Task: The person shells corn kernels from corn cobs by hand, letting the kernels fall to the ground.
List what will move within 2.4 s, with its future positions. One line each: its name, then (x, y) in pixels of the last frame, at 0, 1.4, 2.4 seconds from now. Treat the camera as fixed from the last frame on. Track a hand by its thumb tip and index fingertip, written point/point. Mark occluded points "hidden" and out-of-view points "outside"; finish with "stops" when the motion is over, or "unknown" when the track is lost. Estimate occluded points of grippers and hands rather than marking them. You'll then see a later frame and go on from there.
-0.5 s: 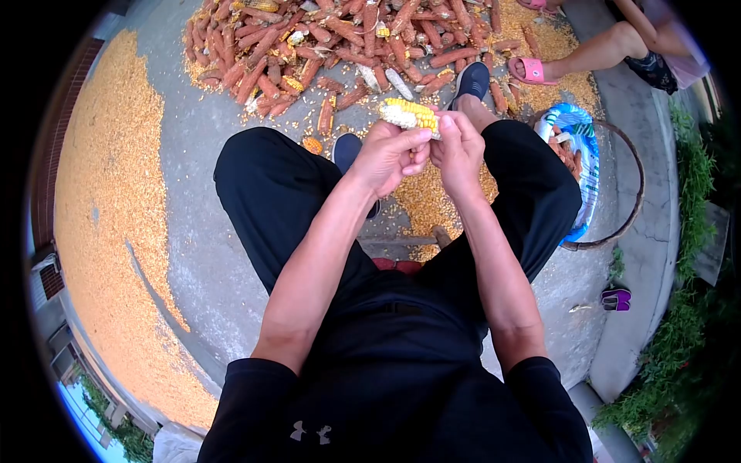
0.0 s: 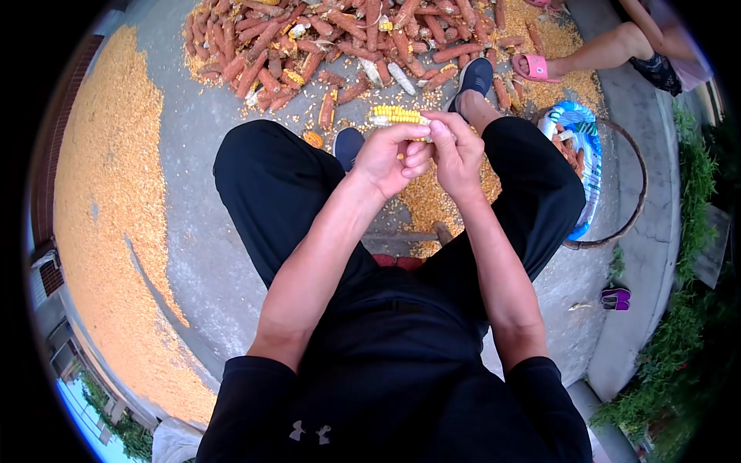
partly shelled white corn cob with yellow kernels: (402, 119) (442, 126) (435, 136)
left hand: (421, 127)/(419, 138) (438, 152)/(438, 126) (440, 166)/(441, 151)
right hand: (436, 124)/(426, 116) (420, 124)/(439, 125) (438, 117)/(447, 132)

